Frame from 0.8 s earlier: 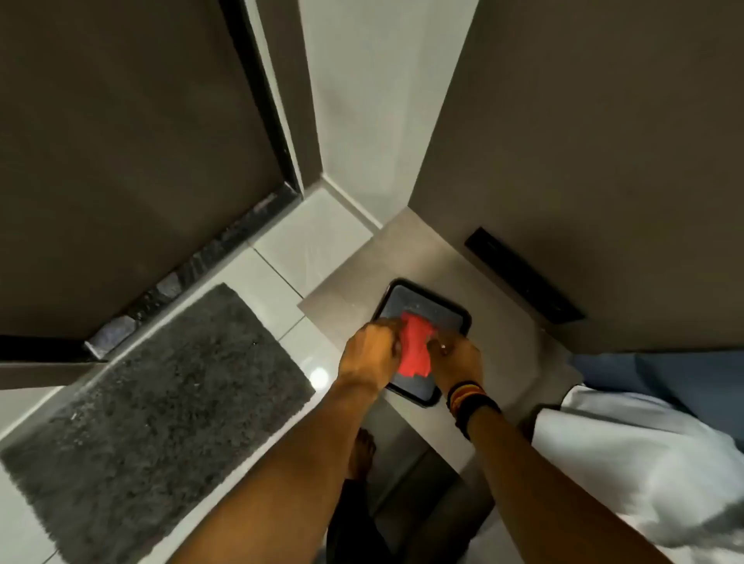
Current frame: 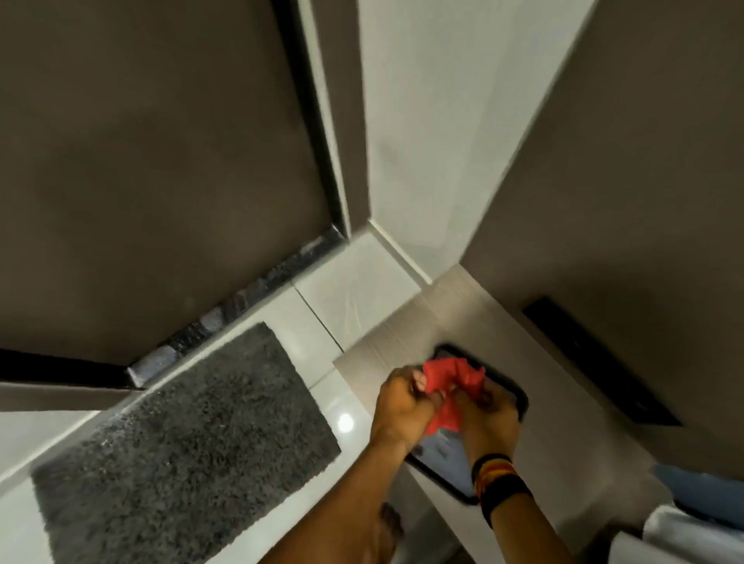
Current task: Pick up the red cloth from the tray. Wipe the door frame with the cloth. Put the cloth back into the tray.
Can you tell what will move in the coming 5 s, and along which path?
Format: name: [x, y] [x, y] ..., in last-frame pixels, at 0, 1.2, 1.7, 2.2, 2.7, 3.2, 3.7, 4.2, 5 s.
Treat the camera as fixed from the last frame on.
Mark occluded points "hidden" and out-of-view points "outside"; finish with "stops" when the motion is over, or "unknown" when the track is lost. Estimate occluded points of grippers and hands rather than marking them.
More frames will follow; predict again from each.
red cloth: [449, 390] hidden hidden hidden hidden hidden hidden hidden [468, 442]

